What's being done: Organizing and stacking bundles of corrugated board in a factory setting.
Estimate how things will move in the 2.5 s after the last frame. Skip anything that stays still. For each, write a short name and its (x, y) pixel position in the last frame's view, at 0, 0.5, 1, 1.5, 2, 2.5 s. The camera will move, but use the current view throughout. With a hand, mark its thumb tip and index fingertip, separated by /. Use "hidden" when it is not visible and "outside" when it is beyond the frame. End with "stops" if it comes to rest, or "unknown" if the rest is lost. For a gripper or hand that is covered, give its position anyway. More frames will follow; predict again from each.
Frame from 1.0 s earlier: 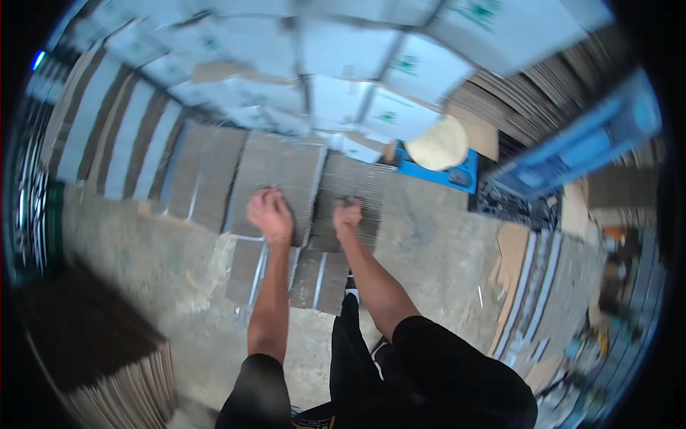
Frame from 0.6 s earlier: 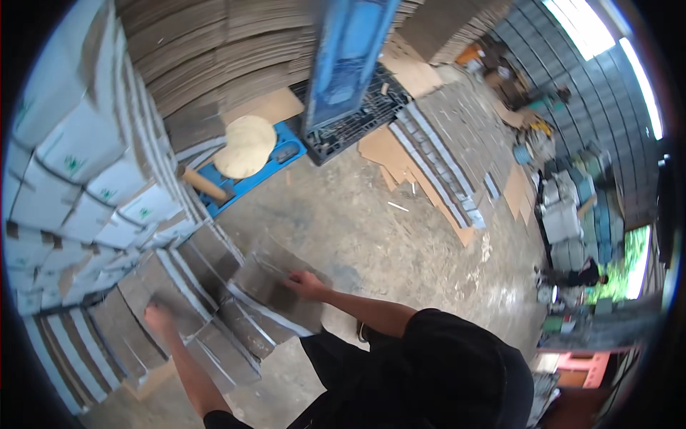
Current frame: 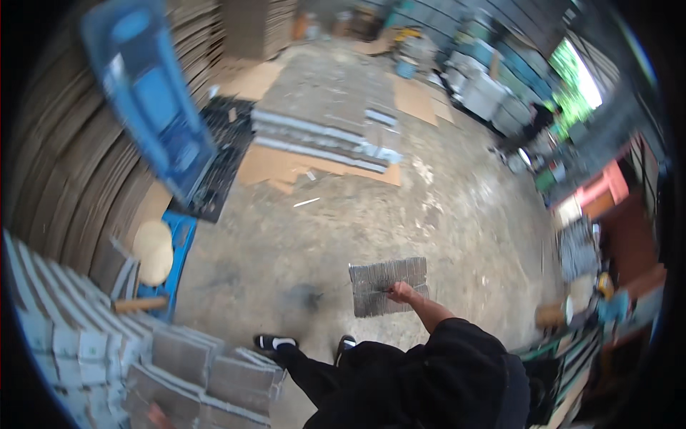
strapped corrugated board bundle: (388, 286) (434, 320) (449, 279) (464, 236) (449, 158) (396, 120)
strapped corrugated board bundle: (163, 402) (262, 355) (324, 242) (377, 183) (386, 183) (408, 147)
left hand: (146, 397)/(147, 402) (246, 347)/(246, 356) (327, 244)/(323, 247) (378, 181)/(373, 185) (392, 183)/(384, 192) (413, 148)/(416, 152)
right hand: (386, 295)/(387, 290) (434, 315)/(434, 314) (455, 286)/(455, 290) (463, 238)/(464, 241) (446, 158)/(447, 159) (400, 122)/(400, 122)

